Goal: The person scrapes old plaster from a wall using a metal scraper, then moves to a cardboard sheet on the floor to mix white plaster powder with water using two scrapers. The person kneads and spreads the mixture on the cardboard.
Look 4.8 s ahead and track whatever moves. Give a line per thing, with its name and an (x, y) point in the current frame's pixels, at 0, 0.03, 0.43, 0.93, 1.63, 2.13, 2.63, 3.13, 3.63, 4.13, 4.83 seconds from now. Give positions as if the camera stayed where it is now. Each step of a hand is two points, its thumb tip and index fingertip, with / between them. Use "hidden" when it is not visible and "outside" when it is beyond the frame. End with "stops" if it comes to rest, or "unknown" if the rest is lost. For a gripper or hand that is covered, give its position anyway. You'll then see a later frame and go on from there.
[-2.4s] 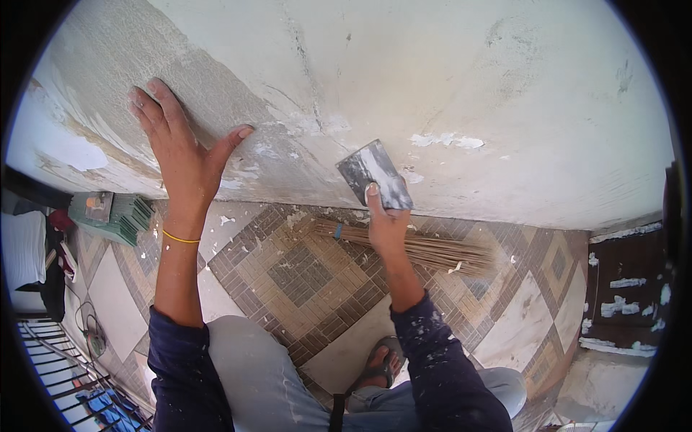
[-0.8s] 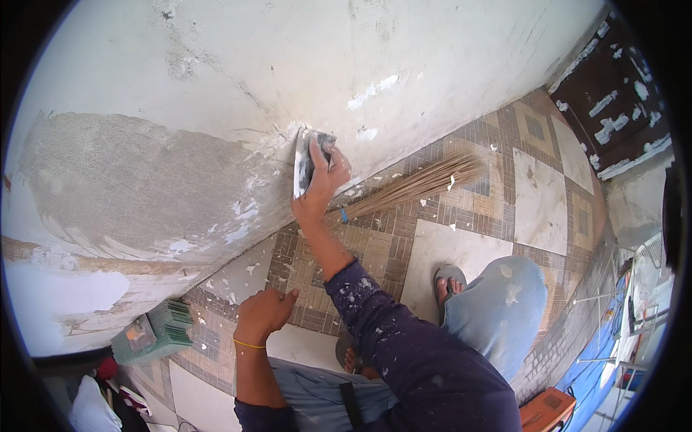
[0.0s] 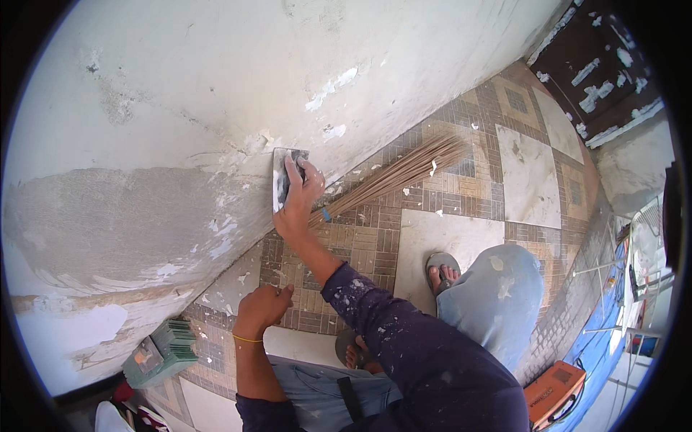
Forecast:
small metal scraper: (289, 177) (295, 170) (329, 151) (357, 125) (272, 167) (348, 62) (345, 89) (404, 49) (384, 49) (350, 47) (424, 80)
left hand: (291, 286)/(287, 308) (292, 285)/(288, 307) (298, 282)/(292, 302) (301, 263)/(299, 286) (287, 264)/(283, 279) (270, 284)/(267, 298) (276, 292)/(277, 308) (303, 278)/(300, 298) (323, 267)/(305, 293) (327, 262)/(307, 288) (367, 259)/(350, 282)
right hand: (297, 163)/(311, 129) (295, 164)/(306, 130) (314, 168)/(335, 148) (341, 133)/(358, 126) (256, 171)/(261, 144) (325, 86)/(353, 55) (328, 121)/(351, 84) (388, 69)/(417, 41) (366, 57)/(388, 21) (330, 59)/(348, 18) (414, 87)/(437, 71)

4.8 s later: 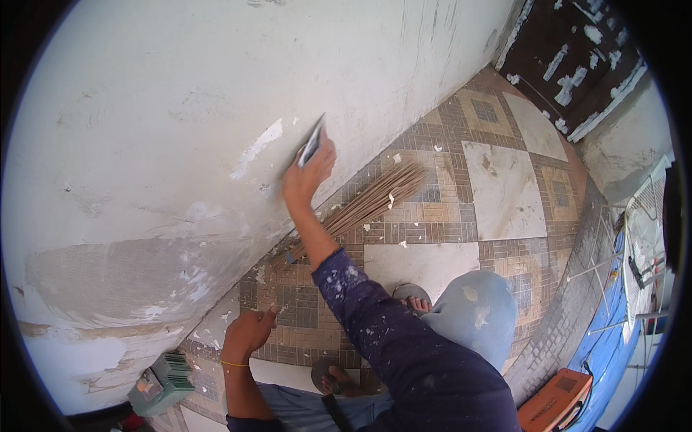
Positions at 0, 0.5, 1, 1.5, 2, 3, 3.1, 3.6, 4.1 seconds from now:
small metal scraper: (311, 141) (374, 121) (215, 272) (168, 303) (154, 339) (148, 369) (132, 391) (95, 386) (89, 387)
left hand: (272, 311)/(267, 329) (209, 272)/(195, 261) (132, 333)/(123, 325) (117, 382)/(114, 374) (140, 401)/(148, 398) (128, 392)/(136, 391) (129, 398)/(132, 397) (94, 388)/(98, 385) (81, 385)/(90, 386)
right hand: (302, 151)/(324, 129) (364, 122)/(377, 125) (227, 276)/(215, 263) (175, 302)/(172, 298) (161, 348)/(159, 344) (157, 373)/(151, 371) (143, 387)/(135, 384) (84, 382)/(80, 382) unknown

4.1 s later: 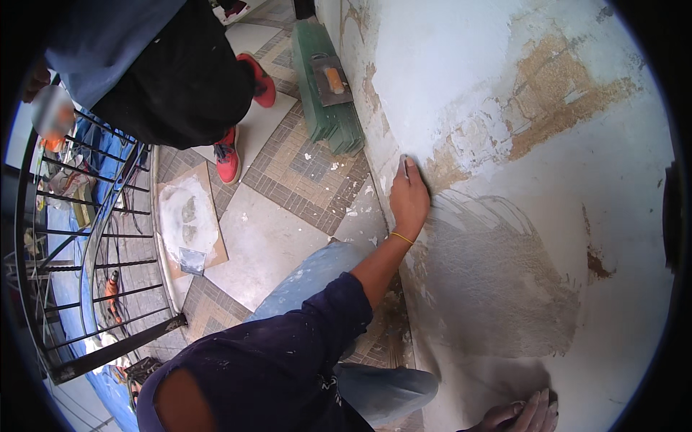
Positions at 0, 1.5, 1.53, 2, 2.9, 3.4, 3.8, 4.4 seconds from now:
small metal scraper: (405, 168) (353, 167) (353, 170) (358, 176) (353, 141) (362, 155) (367, 152) (364, 121)
left hand: (419, 163)/(402, 153) (356, 166)/(358, 178) (357, 166)/(359, 179) (361, 178)/(359, 168) (357, 144)/(355, 149) (359, 146)/(363, 153) (366, 158)/(364, 153) (370, 119)/(362, 112)
right hand: (522, 406)/(538, 395) (481, 302)/(495, 307) (481, 301)/(495, 307) (488, 295)/(497, 310) (489, 286)/(500, 302) (494, 308)/(506, 315) (500, 311)/(511, 313) (515, 356)/(530, 342)

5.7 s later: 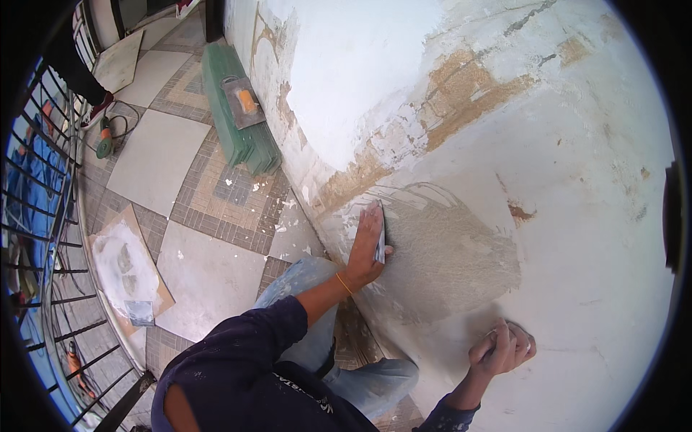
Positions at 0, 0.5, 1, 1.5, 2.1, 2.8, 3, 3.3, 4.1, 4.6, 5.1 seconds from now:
small metal scraper: (381, 232) (378, 160) (357, 172) (329, 161) (304, 112) (385, 105) (436, 183) (479, 122) (543, 119) hidden hidden
left hand: (389, 220)/(372, 184) (399, 192)/(374, 155) (367, 169)/(346, 142) (335, 154)/(320, 147) (314, 111)/(302, 109) (406, 118)/(369, 79) (445, 184)/(421, 131) (495, 159)/(468, 87) (558, 130)/(548, 53) unknown
right hand: (502, 335)/(501, 319) (503, 352)/(505, 339) (500, 352)/(501, 337) (496, 345)/(496, 331) (501, 341)/(502, 324) (513, 352)/(515, 338) (516, 350)/(518, 337) (521, 357)/(523, 345) (519, 365)/(522, 354) unknown

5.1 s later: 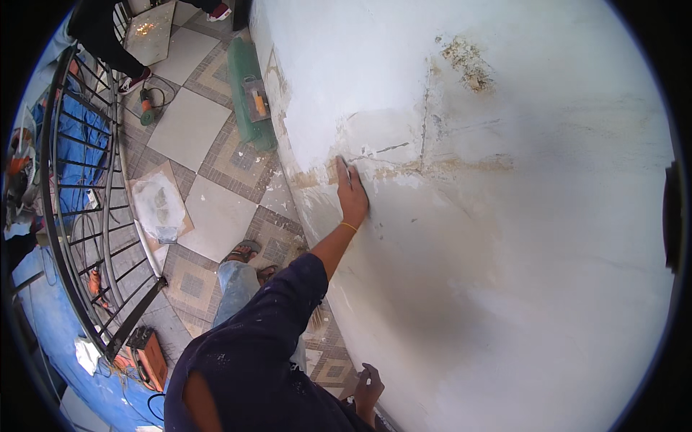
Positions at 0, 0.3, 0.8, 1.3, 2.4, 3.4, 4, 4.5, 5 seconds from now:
small metal scraper: (346, 171) (336, 230) (281, 382) (222, 321) (105, 216) (165, 197) (140, 240) (93, 319) (87, 336)
wide plaster-coated scraper with black grip: (169, 234) (169, 234) (169, 234) (169, 234) (169, 234) (169, 234) (164, 274) (139, 336) (106, 340)
cardboard sheet with white plaster: (160, 205) (160, 205) (160, 205) (160, 205) (160, 205) (160, 197) (140, 223) (95, 265) (75, 248)
left hand: (354, 166)/(337, 156) (317, 218)/(329, 225) (267, 399)/(271, 376) (165, 388)/(183, 387) (133, 332)/(145, 337) (148, 220)/(141, 230) (108, 299)/(102, 304) outside outside
right hand: (365, 371)/(364, 366) (368, 378)/(366, 371) (290, 384)/(281, 378) (221, 323)/(226, 317) (101, 218)/(103, 213) (165, 196)/(170, 195) (139, 241)/(143, 236) (97, 329)/(101, 312) (91, 350)/(96, 329)

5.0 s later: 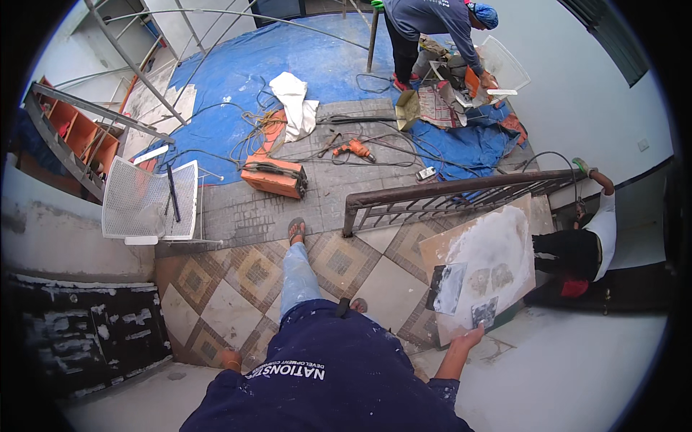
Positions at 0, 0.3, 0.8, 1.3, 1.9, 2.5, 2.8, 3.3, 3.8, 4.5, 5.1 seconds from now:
small metal scraper: (483, 313) (461, 250) (432, 182) (497, 159) (535, 110) (557, 75) (566, 74) (577, 78) (576, 68) (551, 35) (519, 7)
wide plaster-coated scraper with black grip: (446, 288) (428, 219) (399, 163) (471, 151) (506, 111) (532, 76) (543, 75) (560, 79) (564, 72) (545, 45) (513, 19)
cardboard sheet with white plaster: (482, 265) (467, 205) (439, 149) (505, 144) (534, 103) (548, 73) (556, 71) (565, 71) (563, 61) (538, 31) (508, 5)
left hand: (237, 349)/(234, 349) (213, 260)/(211, 259) (205, 108)/(204, 104) (296, 35)/(300, 30) (357, 16)/(358, 12) (453, 7)/(454, 14) (460, 23)/(458, 29) (514, 55)/(512, 56) (540, 54)/(538, 55) (529, 38)/(527, 38) (523, 41)/(522, 41)
right hand: (483, 320)/(478, 315) (456, 257)/(452, 257) (427, 184)/(427, 188) (494, 157)/(493, 163) (534, 107)/(533, 114) (558, 73)/(558, 76) (567, 73)/(567, 76) (579, 79)/(578, 80) (579, 69)/(578, 70) (553, 36)/(552, 36) (521, 8)/(520, 9)

